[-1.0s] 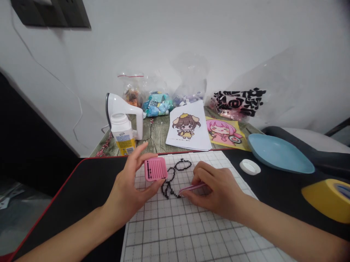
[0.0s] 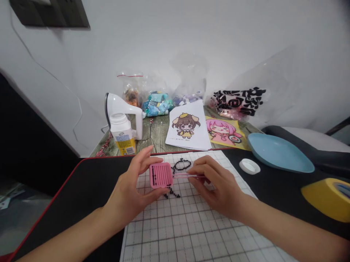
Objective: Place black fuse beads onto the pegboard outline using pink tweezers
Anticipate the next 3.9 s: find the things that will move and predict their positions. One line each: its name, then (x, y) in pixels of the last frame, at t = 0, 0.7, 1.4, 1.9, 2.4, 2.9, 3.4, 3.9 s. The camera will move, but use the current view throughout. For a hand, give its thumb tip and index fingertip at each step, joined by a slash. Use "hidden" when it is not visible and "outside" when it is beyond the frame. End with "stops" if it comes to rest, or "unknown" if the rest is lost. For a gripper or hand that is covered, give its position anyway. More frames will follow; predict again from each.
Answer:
pink ridged bead tray: (161, 175) (168, 186) (162, 177) (158, 172) (158, 172) (158, 172) (167, 184) (169, 187)
pink tweezers: (187, 175) (180, 182) (185, 179) (191, 185) (192, 186) (193, 183) (180, 179) (180, 176)
left hand: (167, 187)/(152, 147) (171, 202)/(160, 152) (168, 192)/(153, 148) (164, 180)/(147, 144) (163, 182)/(147, 145) (163, 182)/(148, 145) (172, 201)/(157, 152) (173, 204)/(159, 154)
right hand: (192, 180)/(189, 176) (191, 184)/(180, 181) (194, 179)/(188, 178) (182, 185)/(197, 184) (182, 186)/(197, 184) (184, 183)/(197, 183) (193, 182)/(181, 176) (192, 181)/(180, 175)

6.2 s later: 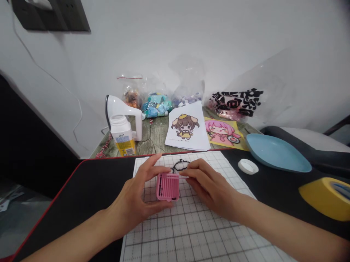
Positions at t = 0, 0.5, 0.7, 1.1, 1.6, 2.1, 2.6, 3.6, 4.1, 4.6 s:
pink ridged bead tray: (168, 187) (168, 188) (168, 188) (161, 175) (157, 171) stops
pink tweezers: (180, 176) (180, 178) (180, 178) (185, 178) (191, 184) stops
left hand: (173, 204)/(159, 154) (174, 205)/(160, 155) (174, 206)/(161, 155) (166, 185)/(149, 147) (162, 179)/(144, 145) stops
right hand: (190, 180)/(180, 175) (190, 181)/(179, 176) (190, 181)/(179, 177) (192, 180)/(189, 177) (181, 185)/(196, 183) stops

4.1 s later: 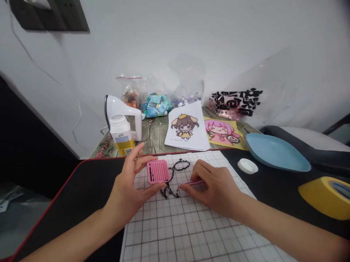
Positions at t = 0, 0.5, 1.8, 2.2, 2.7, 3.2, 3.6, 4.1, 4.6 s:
pink ridged bead tray: (158, 171) (158, 171) (153, 169) (154, 170) (153, 169) (163, 177) (164, 179) (163, 178) (153, 166)
pink tweezers: (191, 183) (191, 184) (190, 164) (191, 164) (182, 165) (178, 170) (178, 170) (178, 170) (187, 169)
left hand: (163, 181)/(142, 144) (163, 180)/(143, 145) (159, 176)/(145, 145) (162, 179)/(145, 144) (162, 176)/(144, 142) (168, 189)/(150, 147) (169, 191)/(152, 149) (168, 190)/(152, 149) (160, 175)/(139, 142)
right hand: (181, 184)/(196, 182) (180, 185)/(195, 184) (192, 167)/(193, 167) (192, 168)/(190, 165) (181, 166)/(182, 166) (181, 173)/(175, 170) (180, 173)/(173, 170) (183, 172)/(177, 171) (182, 169)/(190, 170)

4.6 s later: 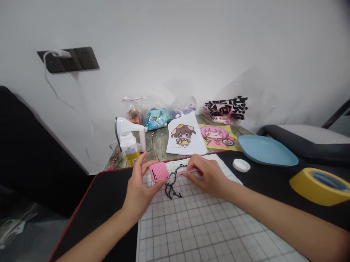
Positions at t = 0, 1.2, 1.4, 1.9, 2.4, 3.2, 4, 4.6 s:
pink ridged bead tray: (159, 172) (161, 172) (160, 173) (167, 179) (171, 183) (171, 183) (162, 174) (161, 172)
pink tweezers: (187, 172) (190, 182) (190, 181) (185, 170) (181, 174) (181, 174) (187, 176) (188, 178)
left hand: (165, 178)/(146, 153) (167, 180)/(149, 153) (167, 180)/(148, 153) (172, 189)/(155, 155) (176, 194)/(159, 157) (175, 195)/(160, 157) (167, 180)/(151, 153) (166, 178)/(150, 153)
right hand: (183, 172)/(190, 172) (181, 186)/(194, 180) (182, 187)/(194, 180) (186, 173)/(186, 172) (183, 176)/(178, 174) (184, 176)/(179, 176) (181, 179)/(191, 176) (180, 184)/(192, 179)

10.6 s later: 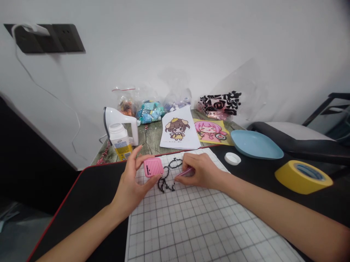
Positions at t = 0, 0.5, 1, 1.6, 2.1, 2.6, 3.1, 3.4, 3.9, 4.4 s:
pink ridged bead tray: (154, 167) (154, 167) (154, 168) (156, 169) (162, 175) (162, 176) (159, 173) (155, 168) stops
pink tweezers: (185, 172) (185, 172) (184, 173) (184, 172) (174, 167) (173, 168) (175, 163) (179, 161) (182, 168) (182, 171)
left hand: (159, 173)/(142, 147) (158, 174)/(141, 147) (159, 174)/(143, 147) (160, 175)/(143, 147) (167, 187)/(150, 150) (168, 188)/(150, 150) (165, 182)/(148, 149) (160, 174)/(142, 147) stops
right hand: (174, 179)/(188, 173) (175, 179)/(188, 173) (175, 180)/(187, 172) (174, 178)/(187, 172) (176, 170)/(172, 169) (175, 170)/(171, 170) (178, 165)/(175, 166) (179, 163)/(180, 164) (175, 171)/(185, 169) (174, 175)/(186, 170)

